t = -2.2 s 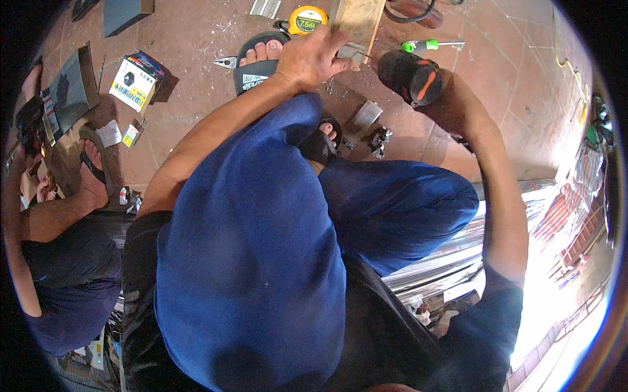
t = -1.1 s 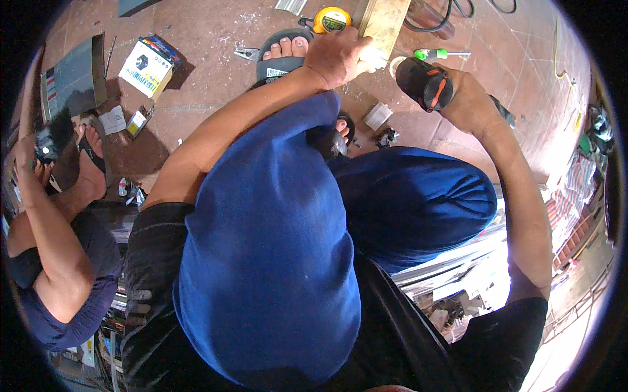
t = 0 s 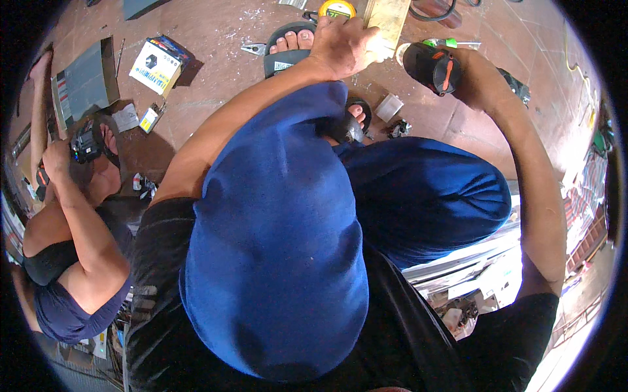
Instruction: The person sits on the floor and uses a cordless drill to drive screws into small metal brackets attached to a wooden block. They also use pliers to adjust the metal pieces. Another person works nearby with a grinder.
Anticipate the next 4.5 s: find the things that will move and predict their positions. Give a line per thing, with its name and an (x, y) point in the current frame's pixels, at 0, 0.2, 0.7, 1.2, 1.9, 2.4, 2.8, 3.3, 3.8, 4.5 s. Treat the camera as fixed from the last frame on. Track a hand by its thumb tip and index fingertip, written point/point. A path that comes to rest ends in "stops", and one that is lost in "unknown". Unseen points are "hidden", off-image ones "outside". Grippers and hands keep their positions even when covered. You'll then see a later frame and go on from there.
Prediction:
black and orange cordless drill: (432, 68) (433, 65) (434, 64) (431, 63) (484, 85) (454, 76) (447, 73) (446, 71) (437, 66) (428, 58)
left hand: (378, 55)/(372, 36) (379, 54)/(372, 35) (378, 56)/(378, 34) (380, 54)/(379, 35) (375, 60)/(374, 36) (374, 55)/(371, 34) (375, 55)/(371, 29) (375, 54)/(371, 30) (376, 55)/(370, 29) (375, 44)/(357, 10)
right hand: (447, 79)/(431, 54) (448, 77)/(436, 57) (448, 77)/(430, 53) (445, 71)/(433, 50) (468, 110)/(471, 90) (442, 96)/(445, 69) (439, 93)/(440, 69) (435, 90)/(438, 67) (435, 89)/(436, 61) (437, 80)/(426, 53)

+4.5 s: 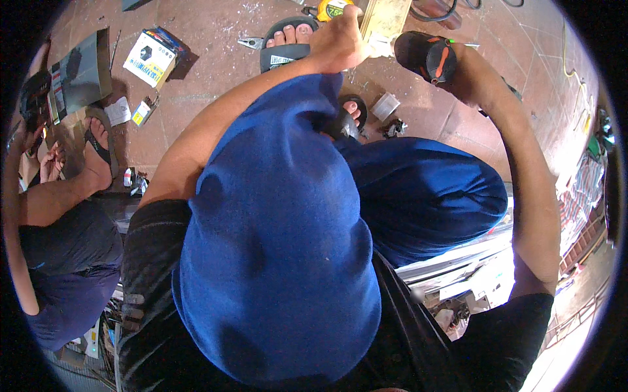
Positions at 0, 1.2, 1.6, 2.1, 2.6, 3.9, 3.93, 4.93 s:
black and orange cordless drill: (427, 57) (421, 53) (418, 49) (418, 51) (416, 53) (517, 71) (517, 71) (499, 66)
small aluminium bracket: (379, 47) (377, 46) (375, 46) (375, 46) (375, 47) outside stops
small aluminium bracket: hidden hidden hidden hidden hidden (338, 63) (338, 63) (380, 60)
left hand: (374, 42)/(357, 8) (366, 41)/(355, 10) (369, 40)/(357, 10) (367, 40)/(356, 11) (370, 38)/(355, 14) (323, 11)/outside (331, 32)/(326, 14) (376, 64)/(385, 51)
right hand: (436, 79)/(425, 52) (436, 74)/(427, 51) (438, 69)/(423, 42) (438, 69)/(424, 44) (435, 65)/(421, 43) (490, 67)/(493, 52) (489, 68)/(492, 52) (471, 72)/(474, 57)

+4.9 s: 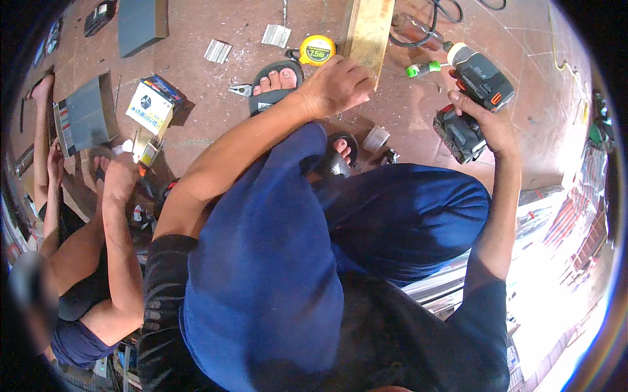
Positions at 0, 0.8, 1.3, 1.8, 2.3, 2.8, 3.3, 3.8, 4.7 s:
black and orange cordless drill: (481, 84) (446, 102) (439, 100) (438, 100) (436, 100) (437, 101) (426, 98) (422, 92) (416, 85)
small aluminium bracket: (363, 96) (364, 83) stops
left hand: (360, 99)/(368, 86) (362, 97)/(359, 65) (362, 94)/(355, 62) (362, 93)/(356, 63) (362, 92)/(356, 62) (362, 92)/(357, 62) (362, 89)/(359, 62) (365, 88)/(360, 61) (364, 81)/(357, 59)
right hand: (453, 97)/(456, 79) (432, 129)/(435, 95) (427, 127)/(431, 95) (425, 126)/(430, 94) (423, 124)/(428, 98) (423, 125)/(429, 96) (421, 124)/(426, 95) (424, 121)/(423, 91) (429, 113)/(425, 94)

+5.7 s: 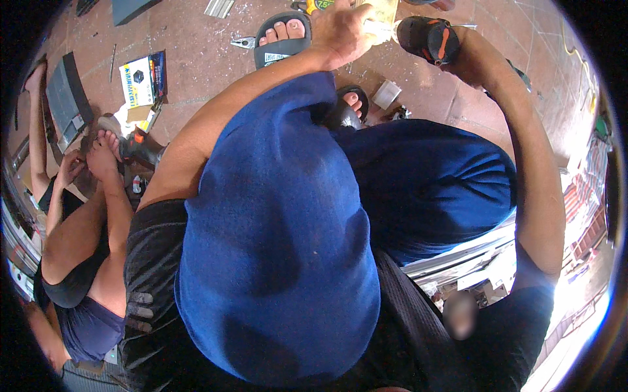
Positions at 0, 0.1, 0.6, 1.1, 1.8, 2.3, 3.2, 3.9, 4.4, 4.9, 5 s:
black and orange cordless drill: (428, 39) (428, 39) (425, 40) (457, 35) (440, 42) (440, 41) (438, 38) (424, 32) (421, 43) stops
left hand: (376, 31)/(371, 11) (377, 31)/(372, 12) (376, 34)/(373, 12) (372, 38)/(369, 19) (374, 44)/(368, 16) (374, 40)/(368, 14) (374, 39)/(367, 15) (377, 32)/(370, 13) (379, 32)/(371, 11) (379, 27)/outside (379, 26)/outside
right hand: (443, 68)/(438, 51) (442, 66)/(438, 50) (440, 59)/(434, 44) (451, 64)/(446, 31) (433, 70)/(432, 38) (431, 68)/(429, 36) (428, 66)/(427, 34) (428, 60)/(424, 36) (430, 62)/(421, 44) (432, 60)/(416, 32) (433, 60)/(415, 29)

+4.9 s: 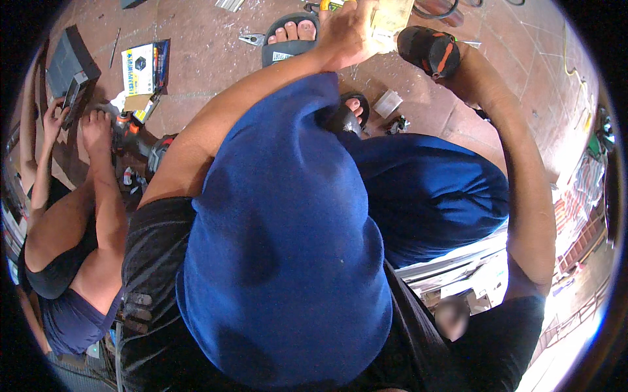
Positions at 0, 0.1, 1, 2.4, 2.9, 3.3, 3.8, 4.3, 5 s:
black and orange cordless drill: (429, 52) (428, 52) (426, 53) (532, 61) (517, 57) (511, 62) (481, 86) (492, 122) (477, 132)
small aluminium bracket: (384, 41) (383, 42) (383, 41) (364, 27) outside stops
left hand: (389, 37)/(382, 2) (389, 36)/outside (385, 38)/(374, 5) (355, 37)/(351, 19) (349, 49)/(349, 38) (333, 64)/(334, 54) (248, 166)/(242, 160) (263, 156)/(258, 154) (257, 149)/(255, 149)
right hand: (437, 75)/(425, 46) (439, 75)/(425, 43) (439, 75)/(426, 46) (493, 62)/(496, 44) (483, 59)/(483, 46) (487, 67)/(485, 53) (502, 80)/(487, 59) (515, 116)/(497, 93) (502, 127)/(489, 113)

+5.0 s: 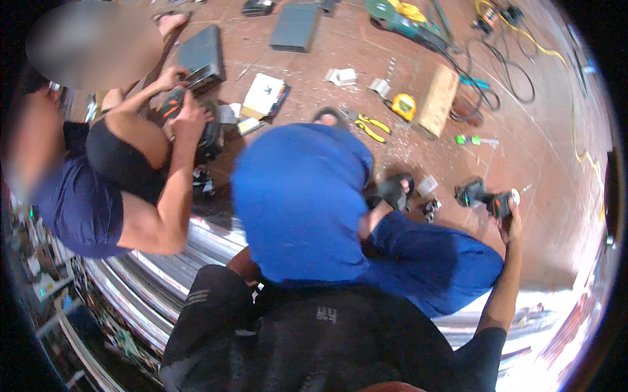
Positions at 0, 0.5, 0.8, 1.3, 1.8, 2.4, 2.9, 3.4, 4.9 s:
left hand: (315, 205)/(312, 205) (310, 201)/(307, 204) (307, 199)/(304, 203) (309, 197)/(306, 202) (317, 198)/(315, 203) (315, 185)/(311, 192) (322, 22)/(313, 17) (310, 8)/(301, 8) (423, 150)/(425, 131)
right hand: (512, 200)/(502, 194) (512, 189)/(508, 195) (510, 188)/(506, 196) (508, 190)/(506, 195) (512, 184)/(508, 188) (550, 169)/(548, 169) (519, 132)/(519, 123) (517, 140)/(517, 139) (478, 225)/(487, 202)

